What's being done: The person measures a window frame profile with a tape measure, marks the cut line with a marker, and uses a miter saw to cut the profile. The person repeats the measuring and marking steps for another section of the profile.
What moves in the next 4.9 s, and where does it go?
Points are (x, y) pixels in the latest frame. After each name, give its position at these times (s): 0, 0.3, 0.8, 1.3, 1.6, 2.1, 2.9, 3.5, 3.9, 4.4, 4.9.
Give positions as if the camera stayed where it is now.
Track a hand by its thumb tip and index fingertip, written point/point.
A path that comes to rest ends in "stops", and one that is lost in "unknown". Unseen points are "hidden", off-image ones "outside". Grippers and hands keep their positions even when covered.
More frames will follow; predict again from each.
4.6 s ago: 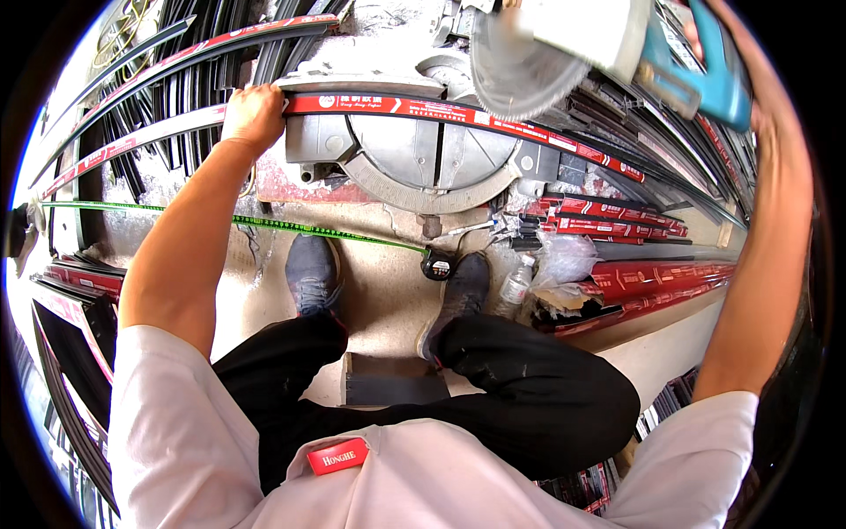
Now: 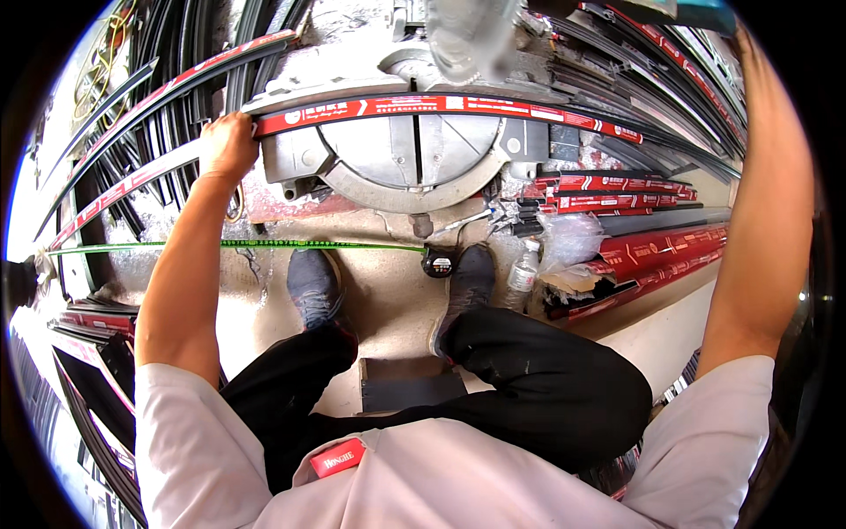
black window frame profile with red film: (271, 124) (273, 122) (269, 123) (266, 124) (266, 124) (266, 124) (267, 125) (267, 126) (265, 125) (254, 129) (247, 127)
miter saw head with blue handle: hidden hidden (496, 128) (490, 131) (489, 132) (489, 130) (490, 126) (488, 133) (488, 132) (642, 130) (644, 141)

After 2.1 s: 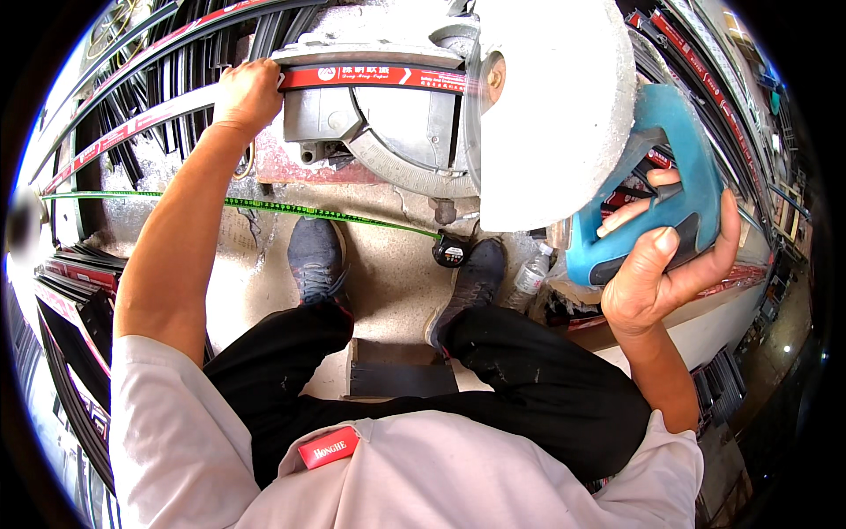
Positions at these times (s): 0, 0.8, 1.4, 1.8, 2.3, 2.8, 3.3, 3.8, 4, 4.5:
black window frame profile with red film: (295, 78) (295, 79) (295, 80) (294, 79) (280, 82) stops
miter saw head with blue handle: (586, 136) (586, 133) (581, 137) (577, 135) (580, 106) (577, 102) (567, 109) (550, 112) (543, 113) (537, 117)
left hand: (267, 84)/(269, 80) (269, 84)/(271, 80) (269, 85)/(270, 81) (266, 85)/(269, 81) (261, 83)/(255, 81) (252, 86)/(251, 82) (254, 85)/(253, 80) (253, 85)/(253, 80) (253, 84)/(252, 80) (266, 82)/(260, 82)

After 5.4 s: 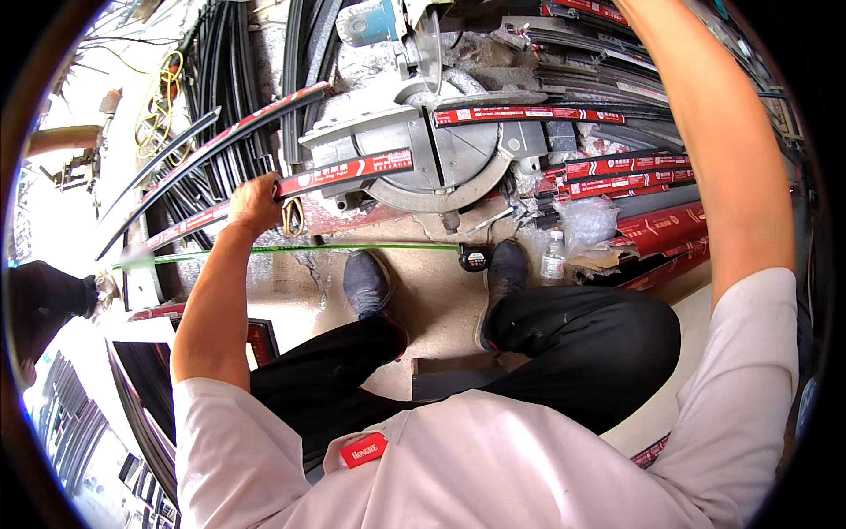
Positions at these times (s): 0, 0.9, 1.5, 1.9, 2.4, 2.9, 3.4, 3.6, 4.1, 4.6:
black window frame profile with red film: (288, 186) (257, 235) (256, 296) (267, 304) (285, 277) (274, 303) (271, 295) (264, 298) (264, 312) (281, 322)
miter saw head with blue handle: (476, 5) outside stops
left hand: (279, 196)/(275, 189) (255, 252)/(245, 238) (249, 263)/(226, 252) (218, 262)/(236, 252) (229, 257)/(234, 268) (229, 277)/(236, 288) (238, 273)/(249, 281) (239, 276)/(250, 284) (239, 282)/(251, 291) (231, 291)/(239, 302)
right hand: outside (461, 268)/(446, 272) (447, 299)/(437, 311) (456, 324)/(445, 335) (473, 255)/(480, 250) (473, 267)/(469, 234) (471, 297)/(464, 271) (461, 316)/(453, 295) (439, 344)/(438, 316) (444, 360)/(430, 332)

